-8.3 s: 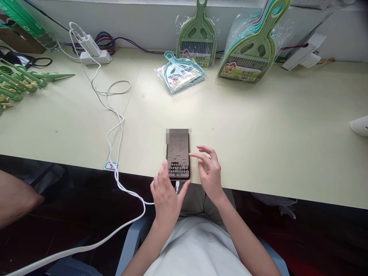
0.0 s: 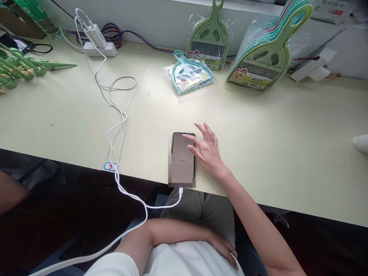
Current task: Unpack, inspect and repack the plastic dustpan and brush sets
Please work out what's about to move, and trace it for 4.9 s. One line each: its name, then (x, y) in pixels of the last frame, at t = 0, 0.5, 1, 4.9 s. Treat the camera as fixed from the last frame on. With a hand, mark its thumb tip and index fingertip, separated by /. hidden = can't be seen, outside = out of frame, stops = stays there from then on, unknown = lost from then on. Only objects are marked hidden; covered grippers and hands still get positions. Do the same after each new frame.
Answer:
right hand: (188, 146)/(184, 136) (194, 142)/(192, 129) (203, 139)/(199, 129) (197, 142)/(190, 136)

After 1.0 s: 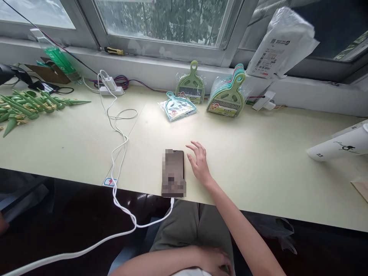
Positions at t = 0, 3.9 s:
right hand: (189, 154)/(186, 146) (185, 157)/(180, 152)

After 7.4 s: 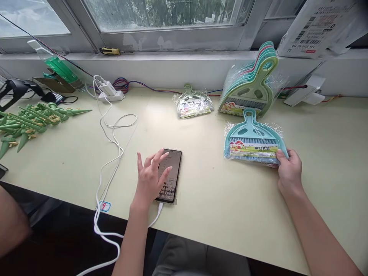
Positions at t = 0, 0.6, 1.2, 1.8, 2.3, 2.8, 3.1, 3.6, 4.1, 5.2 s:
black smartphone: (169, 176) (169, 176) (168, 175) (163, 150) stops
light blue dustpan: (254, 141) (254, 141) (256, 142) (263, 145) (229, 132) (253, 140) (258, 146) (304, 143) (299, 141) (264, 166)
light blue hand brush: (253, 138) (253, 138) (255, 139) (263, 141) (228, 130) (251, 137) (258, 142) (304, 138) (297, 137) (263, 166)
colorful paper label: (253, 150) (253, 150) (253, 151) (257, 155) (234, 142) (259, 153) (265, 158) (309, 159) (302, 156) (352, 172)
clear plastic bag: (254, 143) (254, 143) (253, 143) (256, 145) (229, 135) (249, 141) (248, 131) (240, 126) (219, 139) (202, 128)
left hand: (171, 168)/(166, 149) (170, 167)/(166, 150) (175, 196)/(151, 169) (192, 156)/(175, 135) (218, 137)/(215, 130) (237, 147)/(236, 134) (227, 136)/(232, 141) (205, 130)/(188, 119) (226, 152)/(230, 145) (241, 148)/(244, 148)
right hand: (276, 149)/(277, 150) (276, 149)/(277, 150) (277, 149)/(276, 149) (284, 150)/(278, 148) (264, 158)/(267, 147) (264, 154)/(258, 150) (268, 156)/(269, 148) (304, 153)/(305, 149) (297, 152)/(301, 149) (359, 160)/(335, 156)

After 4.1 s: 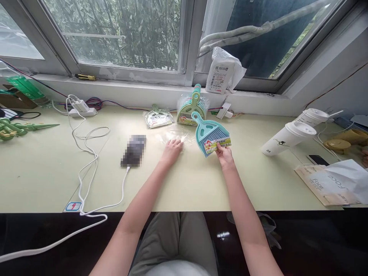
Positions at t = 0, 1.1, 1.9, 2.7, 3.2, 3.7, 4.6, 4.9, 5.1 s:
light blue dustpan: (211, 135) (198, 151) (195, 147) (187, 150) (208, 158) (204, 156) (189, 142) stops
light blue hand brush: (210, 133) (197, 151) (221, 154) (223, 157) (207, 157) (203, 156) (189, 142) stops
colorful paper label: (217, 144) (241, 150) (243, 151) (243, 151) (243, 151) (243, 151) (232, 147) (218, 147) (219, 146)
clear plastic bag: (176, 141) (162, 132) stops
left hand: (181, 149)/(184, 145) (187, 144)/(191, 144) (182, 142)/(184, 139) (175, 143)/(174, 144) (193, 154)/(194, 152) (186, 153)/(190, 154) (182, 141)/(184, 137) (183, 140)/(184, 136) (181, 138)/(181, 134)
right hand: (217, 143)/(220, 141) (245, 145)/(235, 143) (223, 140)/(217, 145) (222, 147)/(224, 148) (200, 151)/(201, 150) (196, 152)/(196, 152) (224, 147)/(224, 145) (212, 148)/(213, 143) (216, 148)/(213, 143)

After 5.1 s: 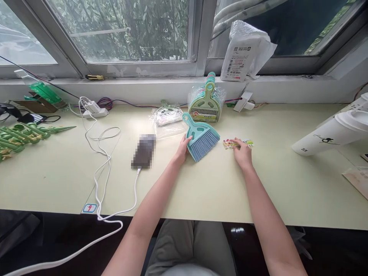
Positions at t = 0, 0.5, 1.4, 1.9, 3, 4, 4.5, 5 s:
light blue dustpan: (201, 139) (202, 139) (207, 141) (210, 143) (209, 150) (209, 137) stops
light blue hand brush: (201, 139) (202, 139) (206, 137) (210, 140) (208, 146) (208, 134) stops
colorful paper label: (237, 144) (233, 135) (212, 144) (218, 144) (218, 150) (215, 143) (212, 144) (216, 143)
clear plastic bag: (170, 130) (170, 130) (170, 130) (171, 133) (174, 136) (199, 121) (202, 127) (206, 128)
left hand: (193, 137)/(193, 132) (194, 136)/(195, 132) (202, 142)/(202, 136) (172, 140)/(175, 138) (171, 141)/(173, 142) (181, 135)/(159, 129) (196, 138)/(197, 134) (199, 142)/(202, 136)
right hand: (234, 146)/(231, 140) (235, 137)/(237, 127) (213, 146)/(213, 142) (220, 147)/(221, 143) (221, 152)/(220, 146) (216, 146)/(217, 141) stops

